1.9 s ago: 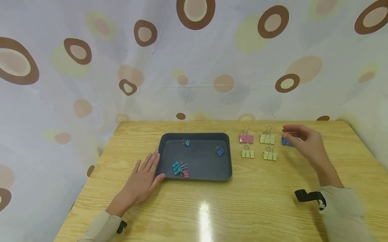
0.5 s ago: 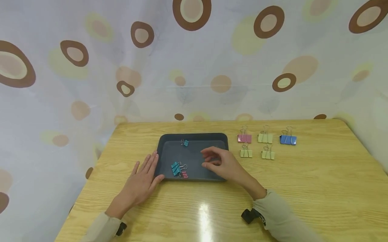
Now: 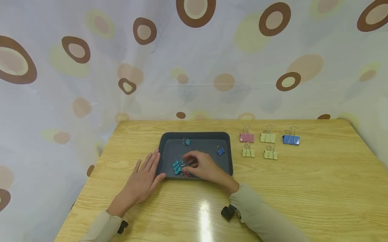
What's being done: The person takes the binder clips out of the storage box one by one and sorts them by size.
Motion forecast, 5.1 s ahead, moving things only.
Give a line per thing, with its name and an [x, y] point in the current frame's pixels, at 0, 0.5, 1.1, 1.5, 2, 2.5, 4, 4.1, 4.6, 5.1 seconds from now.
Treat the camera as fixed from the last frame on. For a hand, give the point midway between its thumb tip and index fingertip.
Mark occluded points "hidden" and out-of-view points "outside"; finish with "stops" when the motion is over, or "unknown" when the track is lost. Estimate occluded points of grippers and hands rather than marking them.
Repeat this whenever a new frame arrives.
medium teal binder clip: [177, 167] [175, 168] [174, 166] [175, 164] [180, 160] [196, 160] [230, 158] [234, 158] [258, 157] [282, 153]
right hand: [188, 162] [181, 164] [179, 163] [179, 163] [185, 158] [200, 157] [236, 156] [239, 156] [261, 154] [286, 151]

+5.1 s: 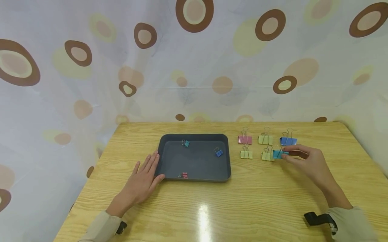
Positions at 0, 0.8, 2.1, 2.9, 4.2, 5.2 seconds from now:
medium teal binder clip: [279, 155] [291, 160] stops
right hand: [283, 152] [294, 156] [282, 150] [233, 159] [188, 172] [190, 169]

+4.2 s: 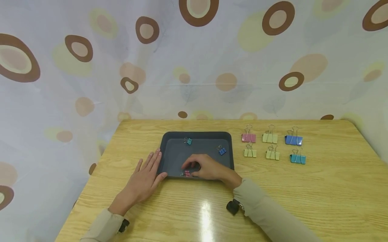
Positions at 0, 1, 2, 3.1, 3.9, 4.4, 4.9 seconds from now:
small pink binder clip: [187, 173] [189, 170] [216, 158] [244, 166] [251, 169] [251, 170] hidden
right hand: [191, 170] [192, 167] [219, 156] [247, 164] [254, 167] [251, 156] [236, 151]

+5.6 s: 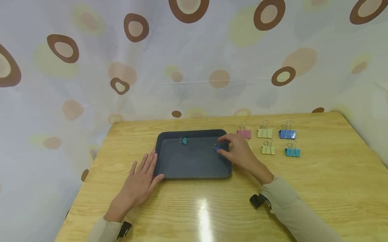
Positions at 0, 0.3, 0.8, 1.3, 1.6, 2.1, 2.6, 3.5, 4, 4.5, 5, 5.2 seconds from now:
small blue binder clip: [218, 148] [218, 148] [218, 148] [216, 150] [217, 151] [217, 149] [228, 151] [259, 163] [268, 166] [270, 166] stops
right hand: [221, 145] [220, 145] [218, 147] [217, 149] [217, 150] [217, 149] [228, 151] [259, 160] [268, 163] [272, 163] [273, 158] [272, 155]

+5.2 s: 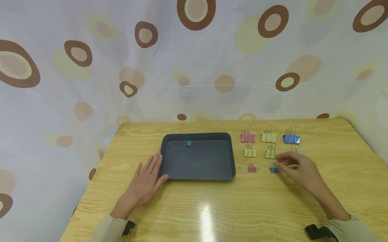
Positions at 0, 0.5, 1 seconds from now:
right hand: [276, 160] [253, 155] [230, 151]

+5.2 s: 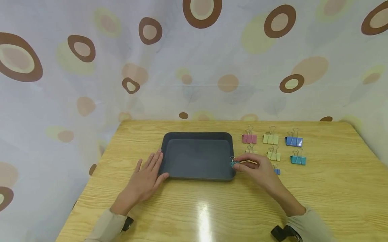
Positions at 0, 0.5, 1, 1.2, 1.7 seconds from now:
small teal binder clip: [235, 164] [252, 170] [276, 171] [286, 169] [298, 176]
right hand: [237, 162] [255, 168] [280, 169] [289, 168] [300, 173]

